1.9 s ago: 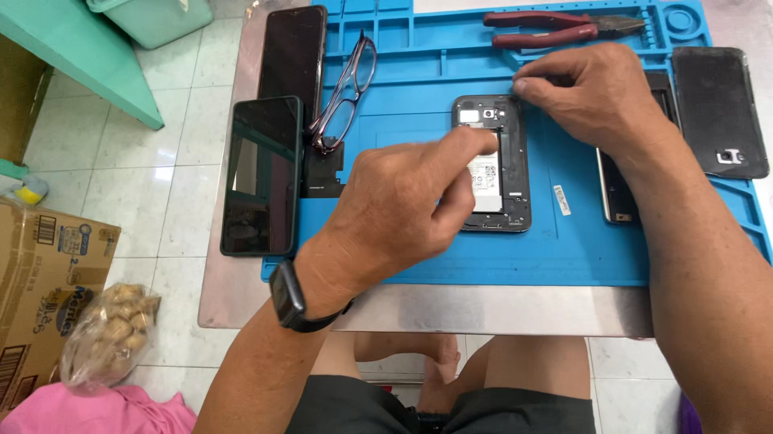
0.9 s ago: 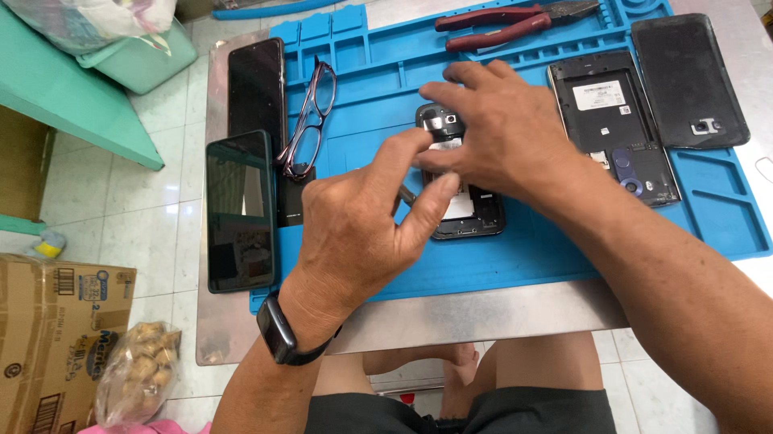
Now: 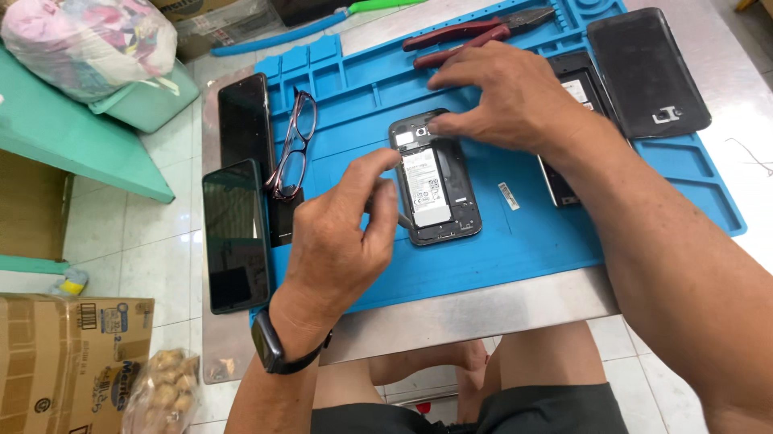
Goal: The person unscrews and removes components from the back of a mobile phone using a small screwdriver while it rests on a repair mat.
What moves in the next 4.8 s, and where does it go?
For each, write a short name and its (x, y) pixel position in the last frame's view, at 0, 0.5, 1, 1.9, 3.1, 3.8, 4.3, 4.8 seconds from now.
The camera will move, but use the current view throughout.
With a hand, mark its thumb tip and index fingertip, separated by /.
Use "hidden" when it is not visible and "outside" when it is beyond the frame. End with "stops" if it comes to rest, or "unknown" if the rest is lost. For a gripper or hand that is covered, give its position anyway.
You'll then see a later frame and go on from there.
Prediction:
small brass screwdriver: (402, 219) (387, 211) (391, 204) (398, 192) (437, 198) (387, 180) (386, 168) (382, 167)
left hand: (388, 187)/(395, 158) (404, 207)/(406, 151) (393, 186)/(399, 155) (411, 203)/(387, 161) (443, 208)/(460, 192) (395, 208)/(401, 204) (398, 195)/(410, 186) (403, 202)/(411, 183)
right hand: (435, 124)/(430, 82) (450, 117)/(455, 113) (449, 116)/(456, 114) (448, 113)/(455, 114) (460, 166)/(457, 155) (382, 175)/(368, 144) (391, 131)/(380, 115) (387, 149)/(360, 111)

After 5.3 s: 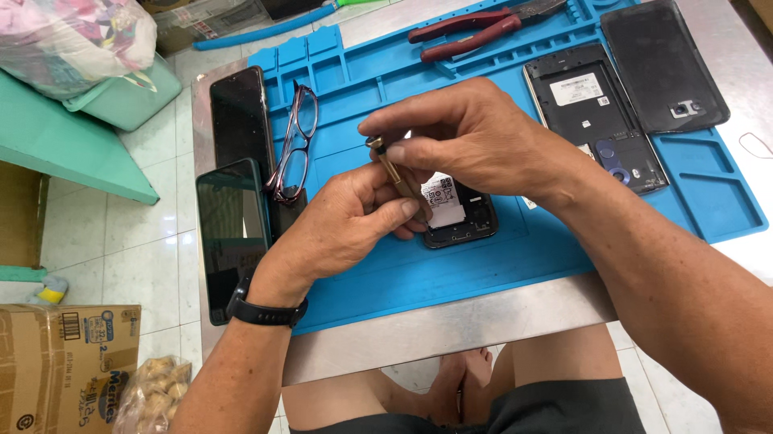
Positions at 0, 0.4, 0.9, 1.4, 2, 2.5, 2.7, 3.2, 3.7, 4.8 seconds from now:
small brass screwdriver: (396, 176) (400, 186) (398, 201) (428, 197) (417, 219) (432, 212) (432, 212) (500, 57) (463, 76) (408, 101)
opened black phone with white battery: (452, 193) (452, 193) (452, 193) (452, 193) (452, 193) (452, 193) (436, 180) (455, 188) stops
left hand: (414, 205)/(428, 193) (431, 227)/(416, 229) (413, 251)/(425, 214) (419, 250)/(422, 204) (392, 183)/(396, 171) (388, 119)/(402, 115) (398, 111)/(403, 110) (415, 142)/(409, 135) (404, 133)/(398, 135) (396, 124)/(392, 133)
right hand: (396, 151)/(365, 127) (414, 198)/(371, 172) (391, 210)/(365, 174) (403, 194)/(401, 170) (407, 217)/(362, 206) (420, 199)/(420, 188) (428, 204)/(409, 183) (523, 19)/outside (477, 35)/(457, 29) (416, 74)/(383, 55)

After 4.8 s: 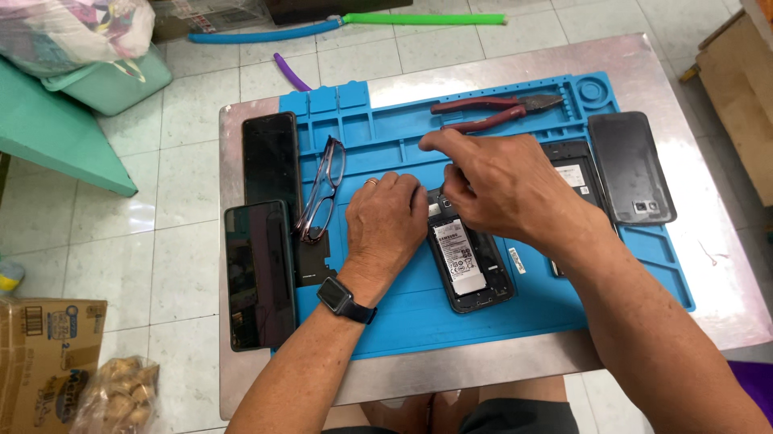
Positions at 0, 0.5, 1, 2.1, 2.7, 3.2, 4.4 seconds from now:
right hand: (454, 168)/(428, 148) (421, 151)/(416, 141) (445, 175)/(400, 136) (435, 174)/(405, 144) (427, 184)/(399, 149) (430, 182)/(403, 150) (439, 170)/(411, 139)

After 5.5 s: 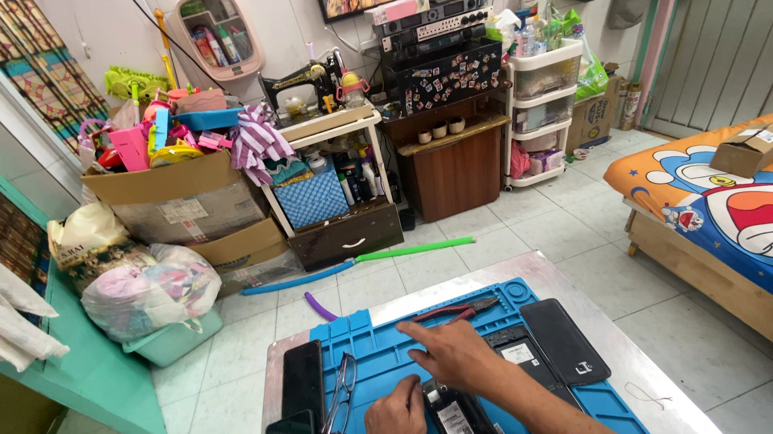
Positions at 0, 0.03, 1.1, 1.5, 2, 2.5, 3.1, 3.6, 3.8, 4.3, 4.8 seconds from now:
right hand: (411, 353)/(399, 325) (414, 354)/(398, 327) (418, 366)/(392, 348) (418, 352)/(412, 336) (413, 360)/(397, 343) (406, 361)/(405, 344) (419, 352)/(403, 343) (430, 364)/(395, 341) (416, 361)/(394, 345) (420, 356)/(400, 332) (418, 363)/(393, 333)

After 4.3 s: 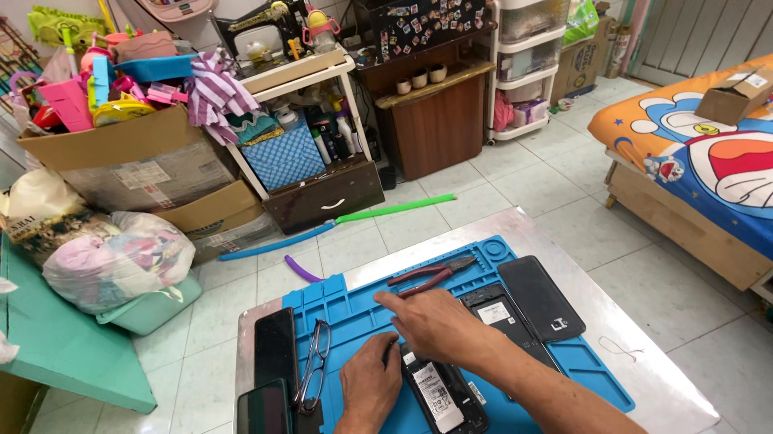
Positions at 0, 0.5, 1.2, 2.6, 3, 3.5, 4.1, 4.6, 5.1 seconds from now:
left hand: (394, 347)/(398, 337) (395, 347)/(400, 342) (398, 347)/(400, 336) (382, 339)/(387, 328) (381, 338)/(386, 327) (383, 338)/(390, 331) (378, 335)/(385, 324) (368, 352)/(378, 341) (360, 349)/(372, 340)
right hand: (398, 322)/(377, 298) (396, 329)/(369, 299) (402, 330)/(362, 307) (387, 318)/(369, 311) (383, 323)/(366, 315) (388, 337)/(368, 325) (385, 327)/(386, 311) (384, 328)/(369, 304) (382, 301)/(387, 283)

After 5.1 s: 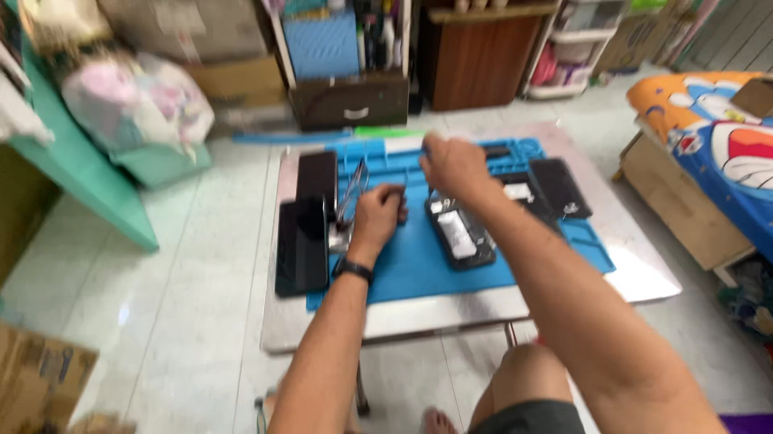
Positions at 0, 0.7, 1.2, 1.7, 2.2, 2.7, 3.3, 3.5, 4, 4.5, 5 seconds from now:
right hand: (424, 160)/(430, 148) (425, 171)/(420, 149) (414, 171)/(414, 151) (422, 163)/(420, 159) (424, 172)/(421, 159) (413, 170)/(413, 157) (427, 175)/(418, 162) (428, 165)/(422, 160) (420, 174)/(418, 162) (426, 175)/(420, 154) (422, 176)/(420, 151)

